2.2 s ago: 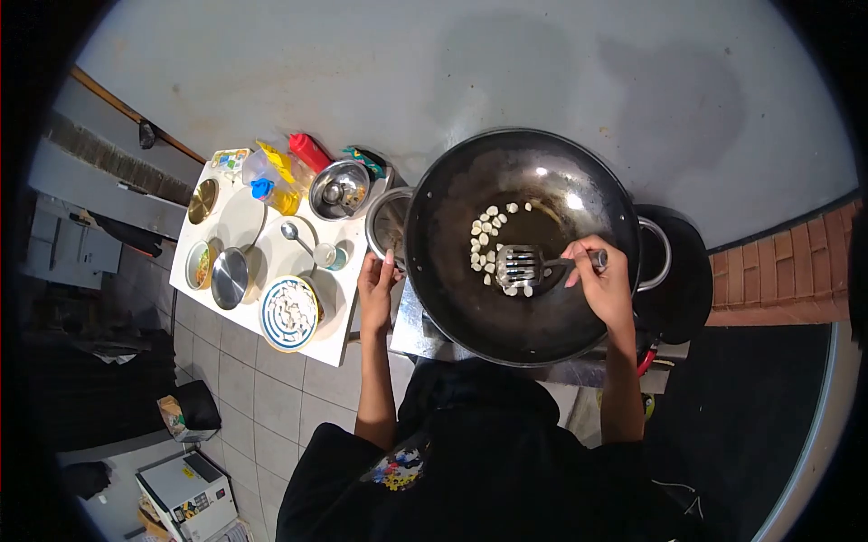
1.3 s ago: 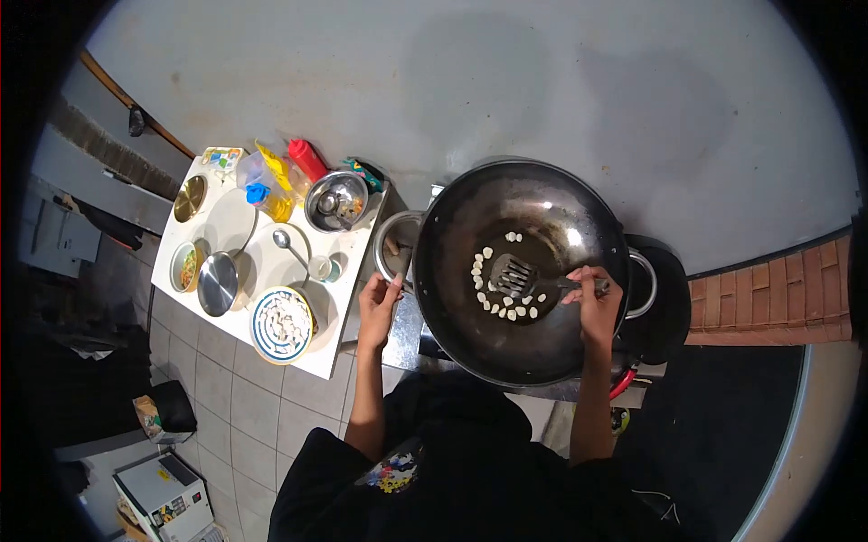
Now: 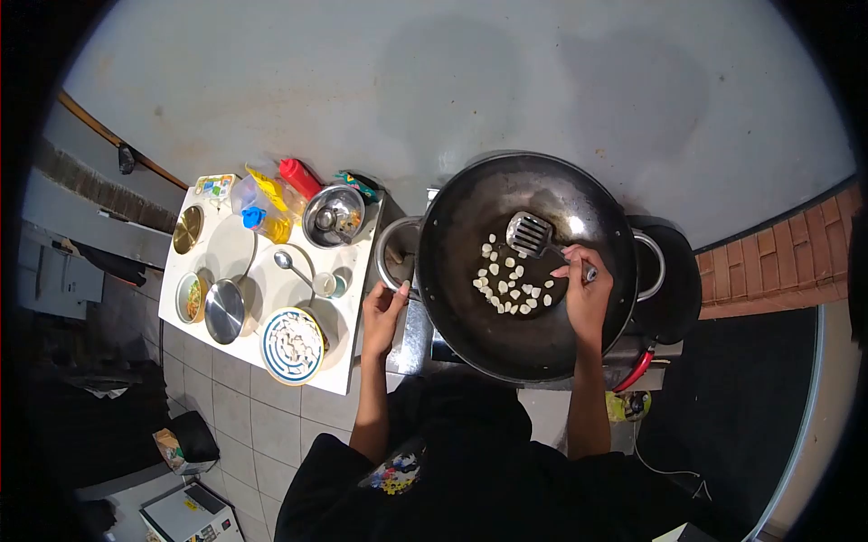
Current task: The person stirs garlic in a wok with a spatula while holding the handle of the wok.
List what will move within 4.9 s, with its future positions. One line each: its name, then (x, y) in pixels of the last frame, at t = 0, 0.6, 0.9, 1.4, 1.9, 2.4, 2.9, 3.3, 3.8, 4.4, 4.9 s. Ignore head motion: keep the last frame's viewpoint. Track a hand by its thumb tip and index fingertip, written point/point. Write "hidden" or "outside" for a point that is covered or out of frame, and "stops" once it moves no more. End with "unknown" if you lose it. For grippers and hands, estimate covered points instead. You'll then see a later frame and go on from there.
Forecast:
slotted metal spatula: (545, 244) (525, 260) (530, 256) (525, 266) (531, 278) (527, 290) (536, 281) (531, 286) stops
garlic slices: (506, 282) (514, 292) (510, 290) (513, 292) (518, 298) (518, 302) (518, 299) (519, 303) stops
right hand: (576, 251)/(568, 252) (564, 263)/(555, 267) (560, 265)/(552, 265) (557, 270)/(549, 272) (566, 282)/(559, 286) (573, 286)/(562, 292) (571, 285)/(564, 287) (568, 288)/(561, 291) (576, 293)/(567, 296) (573, 290)/(565, 296) (571, 277)/(562, 287)

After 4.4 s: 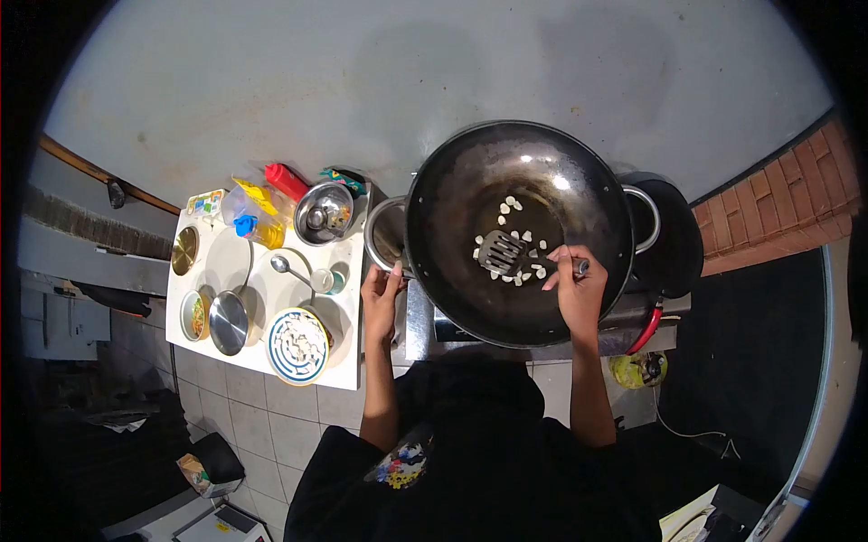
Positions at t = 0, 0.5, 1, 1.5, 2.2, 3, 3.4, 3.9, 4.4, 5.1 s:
slotted metal spatula: (522, 257) (519, 253) (517, 250) (561, 242) (561, 255) (548, 250) (578, 242) (556, 239) (592, 249) (523, 216)
garlic slices: (514, 272) (514, 270) (512, 270) (508, 253) (501, 252) (495, 250) (501, 248) (497, 250) (498, 244) (489, 238)
right hand: (562, 247)/(554, 255) (558, 235)/(550, 246) (544, 229)/(542, 245) (600, 236)/(594, 243) (604, 240)/(595, 249) (595, 235)/(588, 241) (604, 238)/(601, 238) (581, 251)/(580, 247) (635, 226)/(628, 237) (545, 203)/(545, 206)

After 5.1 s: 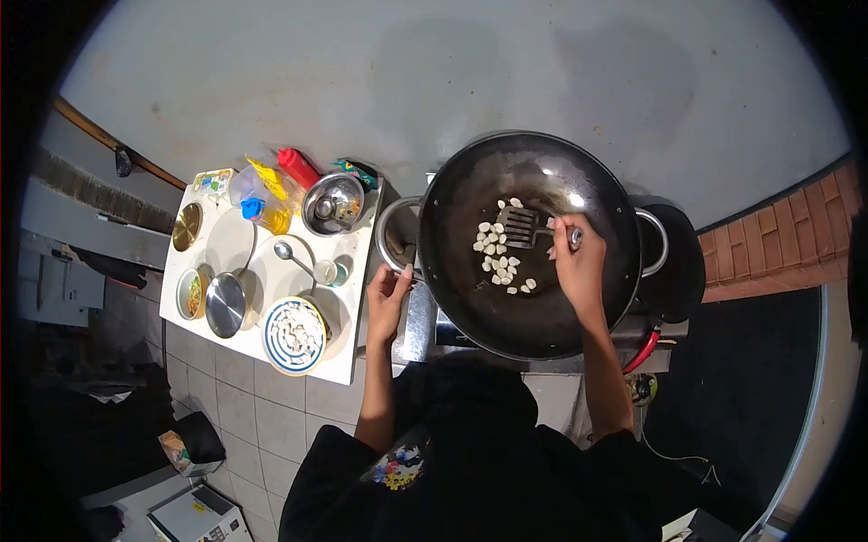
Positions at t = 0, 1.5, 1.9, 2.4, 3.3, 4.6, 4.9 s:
slotted metal spatula: (536, 230) (542, 228) (593, 256) (581, 267) (562, 270) (584, 253) (568, 241)
garlic slices: (499, 248) (510, 262) (517, 268) (520, 266) (507, 262) (505, 256) (507, 254)
right hand: (558, 220)/(558, 223) (574, 217)/(568, 221) (635, 235)/(630, 241) (618, 248)/(616, 252) (577, 281)/(578, 273) (630, 227)/(624, 236) (611, 215)/(606, 223)

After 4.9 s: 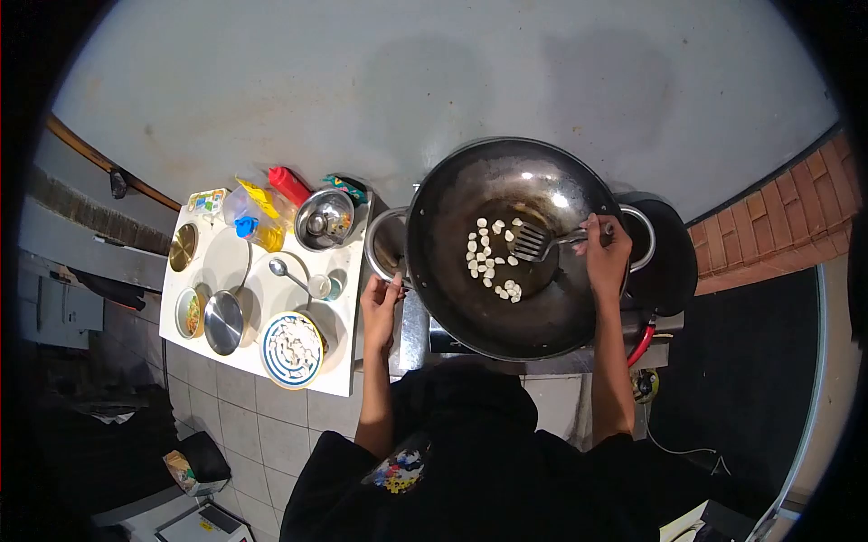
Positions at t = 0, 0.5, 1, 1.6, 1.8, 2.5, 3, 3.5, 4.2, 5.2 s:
slotted metal spatula: (551, 243) (544, 240) (546, 225) (541, 213) (534, 217) (529, 221) (527, 218) (528, 226) (527, 231) (559, 261)
right hand: (592, 213)/(588, 222) (564, 226)/(564, 227) (572, 218)/(572, 218) (563, 212)/(561, 210) (556, 216)/(556, 213) (551, 222)/(551, 218) (553, 218)/(550, 217) (547, 225)/(549, 223) (542, 235)/(545, 232) (599, 238)/(596, 244)

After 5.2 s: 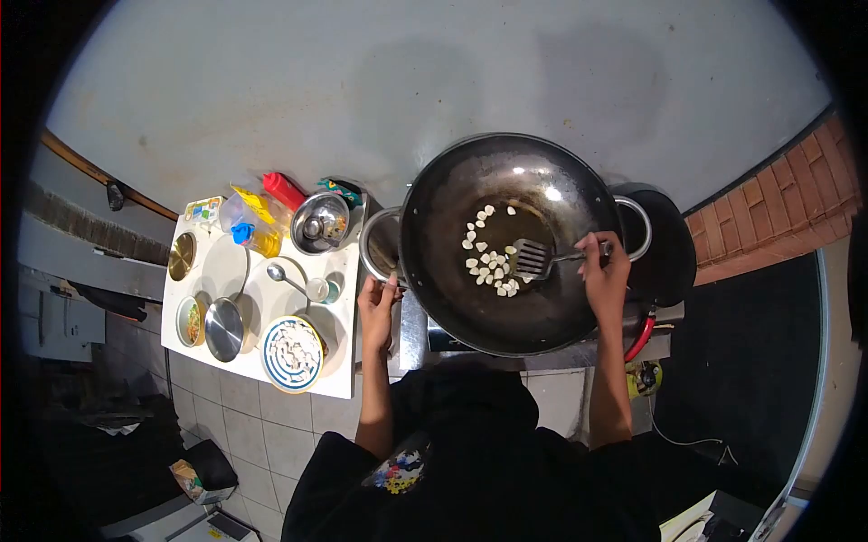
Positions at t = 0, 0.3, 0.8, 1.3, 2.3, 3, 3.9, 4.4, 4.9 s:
slotted metal spatula: (551, 259) (552, 254) (554, 276) (541, 282) (550, 259) (552, 231) (546, 249) (543, 265) (530, 258)
garlic slices: (488, 259) (485, 259) (486, 258) (485, 249) (481, 243) (491, 227) (498, 223) (491, 224) (483, 226)
left hand: (393, 273)/(393, 278) (392, 273)/(393, 281) (393, 272)/(395, 280) (394, 272)/(395, 279) (395, 273)/(396, 281) (391, 279)/(386, 274) (377, 282)/(365, 272) (372, 268)/(373, 266) (374, 267)/(377, 267)
right hand: (590, 234)/(587, 241) (581, 246)/(581, 246) (585, 254)/(585, 259) (584, 261)/(582, 266) (598, 238)/(594, 242) (585, 225)/(583, 223) (575, 243)/(574, 240) (563, 260)/(561, 253) (559, 256)/(560, 253)

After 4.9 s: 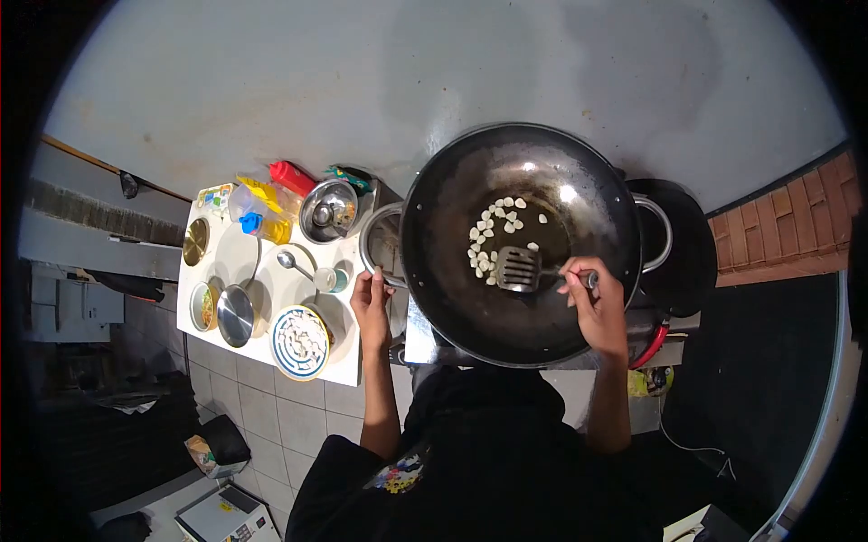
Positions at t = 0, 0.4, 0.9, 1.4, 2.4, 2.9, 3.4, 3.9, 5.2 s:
slotted metal spatula: (538, 272) (548, 283) (544, 272) (529, 275) (527, 279) (565, 260) (543, 249) (574, 262) (588, 255)
right hand: (570, 272)/(571, 270) (579, 279)/(580, 277) (579, 271)/(580, 268) (559, 270)/(561, 271) (554, 270)/(556, 271) (602, 254)/(602, 252) (581, 246)/(580, 245) (616, 236)/(612, 240) (622, 241)/(620, 242)

